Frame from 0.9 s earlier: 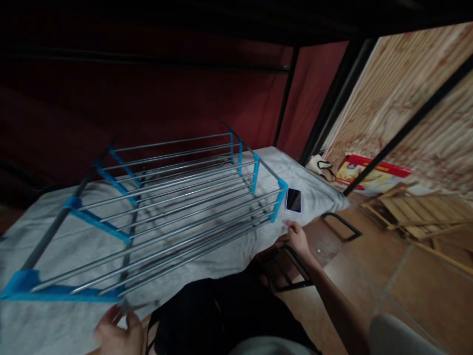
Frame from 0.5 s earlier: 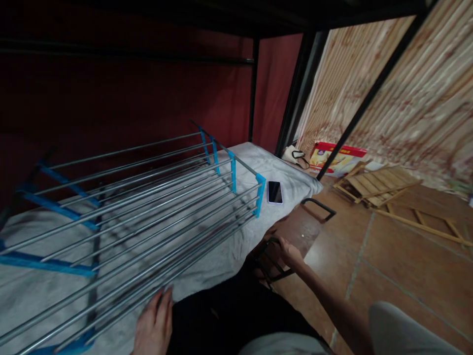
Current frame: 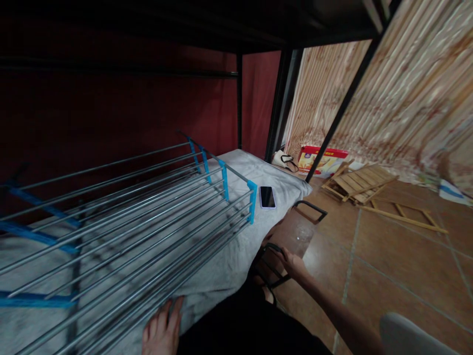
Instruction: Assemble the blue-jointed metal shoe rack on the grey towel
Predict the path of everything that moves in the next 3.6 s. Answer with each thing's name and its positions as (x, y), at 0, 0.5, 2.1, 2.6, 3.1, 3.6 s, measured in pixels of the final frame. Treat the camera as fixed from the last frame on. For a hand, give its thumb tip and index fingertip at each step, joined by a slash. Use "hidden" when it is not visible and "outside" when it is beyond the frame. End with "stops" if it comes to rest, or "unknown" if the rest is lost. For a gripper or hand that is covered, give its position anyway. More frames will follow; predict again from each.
metal shoe rack with blue joints: (140, 232) (140, 232) (140, 232) (144, 243) (139, 251) (90, 288)
left hand: (172, 323)/(182, 300) (167, 347)/(178, 322) unknown
right hand: (279, 254)/(279, 254) (278, 253)/(279, 253) (272, 218)/(267, 215) (244, 179)/(241, 182) (239, 186)/(239, 186) (228, 195)/(229, 196)

